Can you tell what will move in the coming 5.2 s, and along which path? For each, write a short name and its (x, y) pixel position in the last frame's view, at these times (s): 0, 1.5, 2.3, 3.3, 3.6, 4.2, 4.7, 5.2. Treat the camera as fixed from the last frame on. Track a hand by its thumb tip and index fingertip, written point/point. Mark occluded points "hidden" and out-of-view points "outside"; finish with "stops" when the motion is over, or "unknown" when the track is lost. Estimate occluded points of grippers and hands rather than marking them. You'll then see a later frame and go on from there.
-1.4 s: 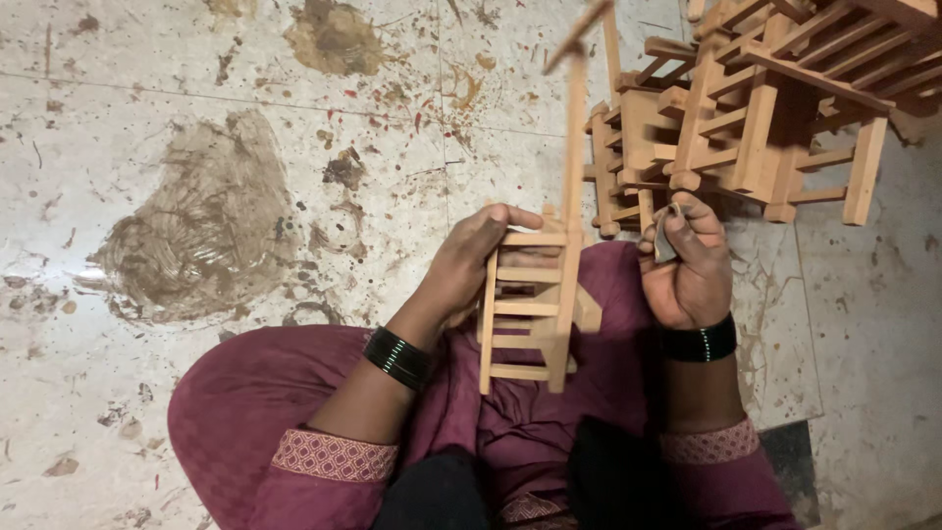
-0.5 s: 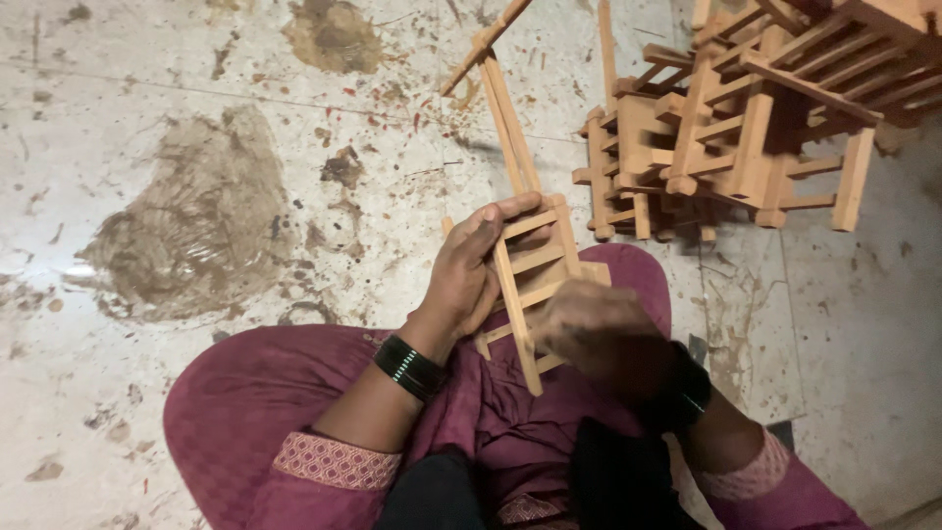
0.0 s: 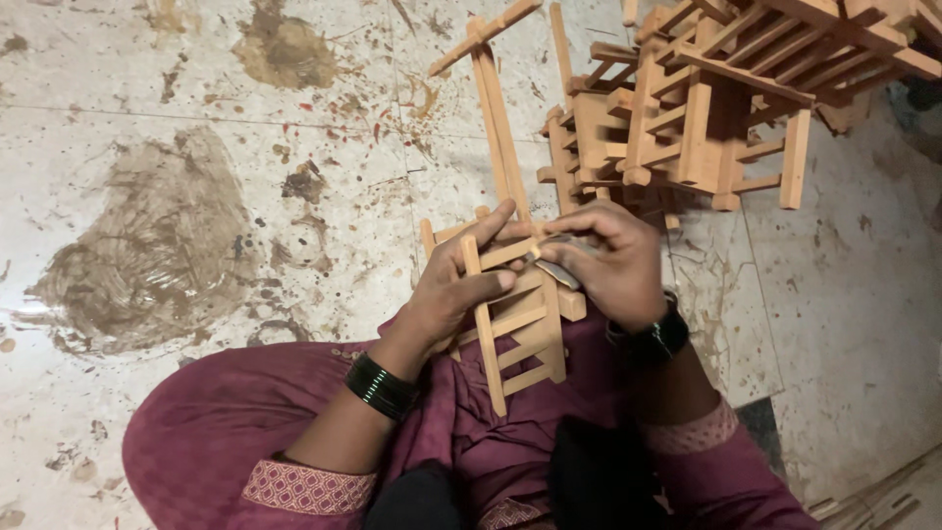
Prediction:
wooden toy cart: (512, 272) (492, 266) (490, 260) (510, 277) (522, 289) (527, 297) (496, 277) (321, 216)
small gray sandpaper piece: (556, 271) hidden (573, 318) (569, 265) (597, 249) (609, 156) (586, 254) (489, 239)
left hand: (508, 280)/(509, 208) (480, 244)/(489, 195) (461, 264)/(480, 192) (482, 287)/(519, 216) (484, 305)/(539, 248) (485, 322)/(548, 278) (448, 291)/(505, 227) (374, 217)/(385, 173)
right hand: (546, 248)/(553, 230) (530, 341)/(534, 336) (586, 316)/(587, 316) (578, 237)/(578, 231) (600, 228)/(607, 214) (619, 117)/(643, 116) (589, 234)/(596, 222) (491, 227)/(491, 214)

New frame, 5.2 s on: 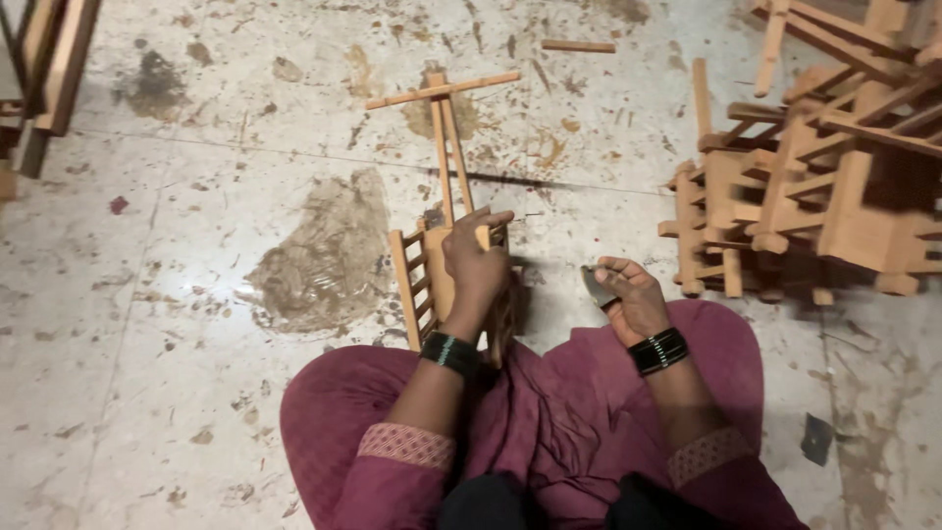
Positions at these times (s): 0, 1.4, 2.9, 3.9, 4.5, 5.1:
wooden toy cart: (446, 247) (487, 258) (496, 267) (492, 260) (482, 255) (495, 254)
small gray sandpaper piece: (599, 286) (573, 305) (553, 293) hidden hidden hidden
left hand: (490, 252)/(506, 214) (572, 314)/(543, 319) (478, 327)/(449, 279) (491, 292)/(442, 241) (499, 281)/(450, 242) (500, 274)/(453, 243)
right hand: (602, 274)/(604, 261) (577, 287)/(575, 269) (549, 317)/(551, 262) (504, 316)/(493, 270) (496, 278)/(485, 239) (495, 301)/(488, 260)

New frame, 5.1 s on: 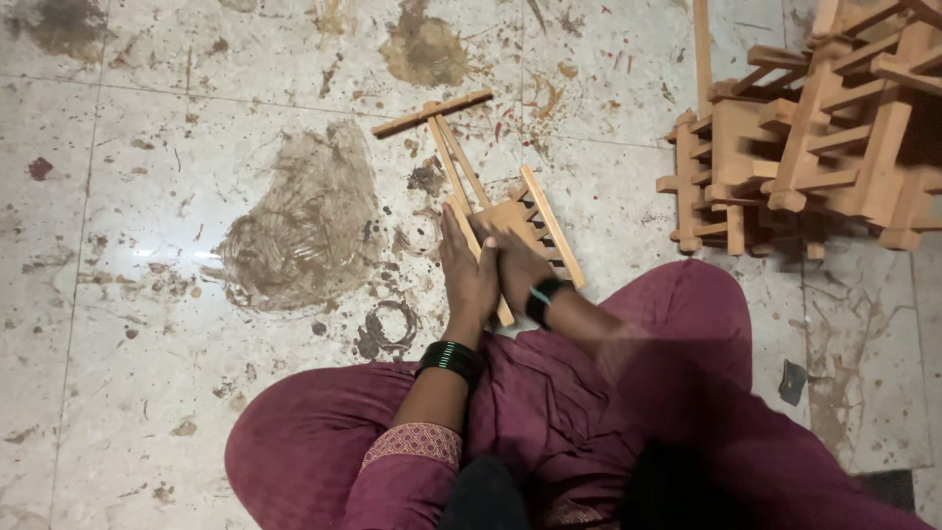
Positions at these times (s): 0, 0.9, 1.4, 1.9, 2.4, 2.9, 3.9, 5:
wooden toy cart: (493, 216) (500, 221) (504, 221) (503, 219) (492, 247) (491, 275) stops
left hand: (494, 236)/(442, 203) (487, 239)/(435, 207) (489, 242)/(434, 207) (494, 242)/(438, 199) (453, 252)/(436, 193) (457, 249)/(453, 226) (442, 239)/(443, 223) (451, 239)/(448, 228)
right hand: (487, 264)/(478, 220) (495, 277)/(485, 235) (494, 288)/(483, 241) (487, 252)/(484, 218) (482, 339)/(480, 339) (552, 217)/(556, 199) (516, 228)/(473, 208) (513, 230)/(481, 199)

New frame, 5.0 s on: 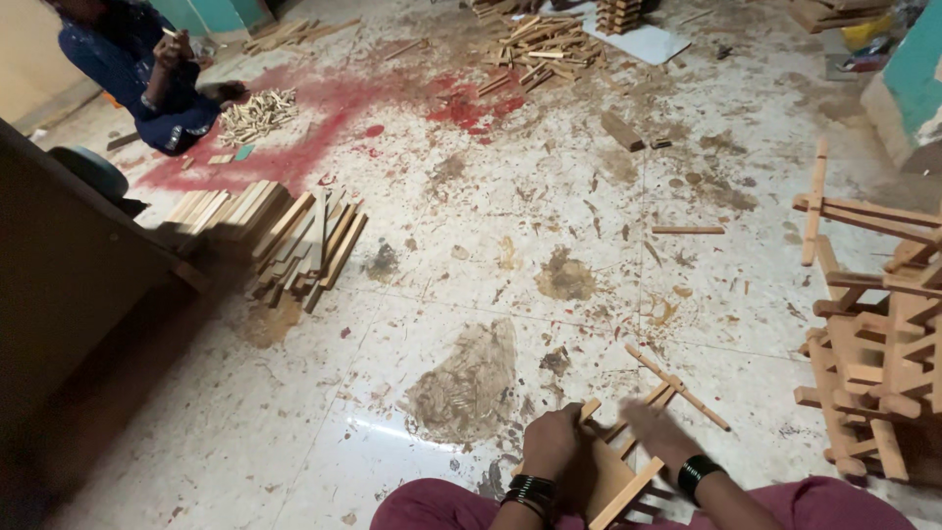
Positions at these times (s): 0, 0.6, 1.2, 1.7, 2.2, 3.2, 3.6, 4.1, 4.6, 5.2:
wooden toy cart: (606, 456) (610, 456) (612, 462) (608, 468) (621, 468) (628, 457) (630, 474) (628, 458) (630, 378) (610, 450)
small gray sandpaper piece: hidden hidden hidden hidden hidden (650, 376) (641, 375) (718, 409) hidden hidden
left hand: (580, 424)/(580, 415) (587, 426)/(578, 424) (591, 429)/(582, 425) (588, 434)/(579, 427) (618, 445)/(595, 405) (656, 478)/(620, 401) (630, 449)/(600, 392) (594, 436)/(599, 423) (597, 420)/(575, 364) (558, 370)/(595, 354)
right hand: (646, 429)/(614, 394) (632, 422)/(618, 403) (642, 426)/(628, 399) (646, 435)/(621, 403) (645, 429)/(622, 409) (671, 403)/(644, 377) (638, 389)/(632, 360) (726, 387)/(721, 373) (671, 407)/(687, 372) (679, 464)/(667, 419)

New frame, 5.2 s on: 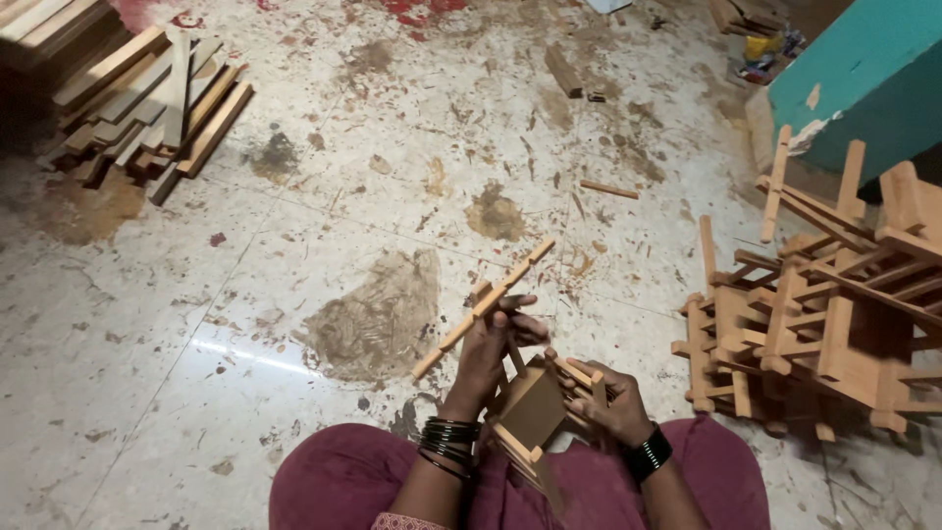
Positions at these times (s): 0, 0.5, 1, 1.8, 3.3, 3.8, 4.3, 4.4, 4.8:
wooden toy cart: (525, 390) (528, 396) (546, 408) (535, 411) (553, 432) (524, 371) (515, 368) (522, 369) (528, 374)
small gray sandpaper piece: hidden (631, 380) (656, 367) (545, 362) (573, 383) (724, 364) (636, 401) (612, 378) (588, 350)
left hand: (500, 312)/(532, 299) (511, 322)/(535, 320) (556, 372)/(561, 371) (551, 378)/(552, 391) (557, 412)/(564, 421) (530, 369)/(534, 373) (528, 359)/(538, 366) (532, 360)/(536, 365) (540, 371)/(552, 375)
right hand: (576, 403)/(570, 362) (615, 371)/(618, 337) (655, 370)/(648, 361) (548, 364)/(549, 354) (602, 384)/(582, 370) (732, 368)/(736, 353) (638, 395)/(648, 369) (619, 378)/(630, 352) (586, 348)/(584, 323)

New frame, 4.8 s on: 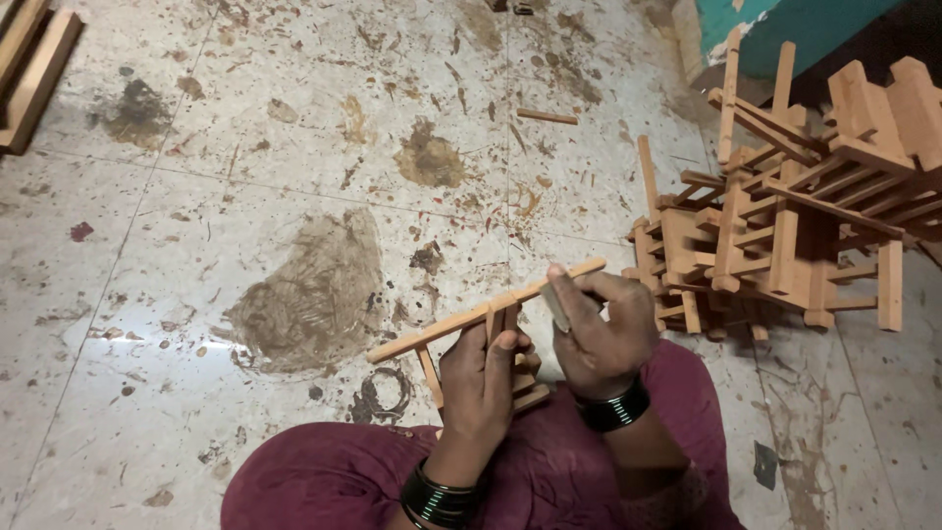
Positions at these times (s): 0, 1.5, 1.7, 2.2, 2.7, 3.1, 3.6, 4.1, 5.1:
wooden toy cart: (493, 336) (487, 361) (497, 361) (477, 344) (471, 364) (474, 357) (460, 355) (441, 339) (431, 336)
small gray sandpaper piece: (556, 305) (601, 271) (575, 300) (567, 351) (481, 330) (524, 334) (467, 328) (477, 344) hidden
left hand: (506, 332)/(517, 331) (526, 356)/(531, 323) (536, 356)/(543, 330) (495, 351)/(513, 314) (444, 331)/(484, 328) (432, 324)/(480, 315) (418, 315)/(455, 282) (388, 316)/(419, 277) (379, 319)/(407, 285)
right hand: (553, 301)/(551, 279) (581, 287)/(578, 281) (570, 303)/(571, 292) (574, 355)/(582, 324) (493, 337)/(495, 323) (520, 338)/(523, 326) (485, 332)/(479, 318) (490, 357)/(475, 345) (486, 380)/(473, 375)

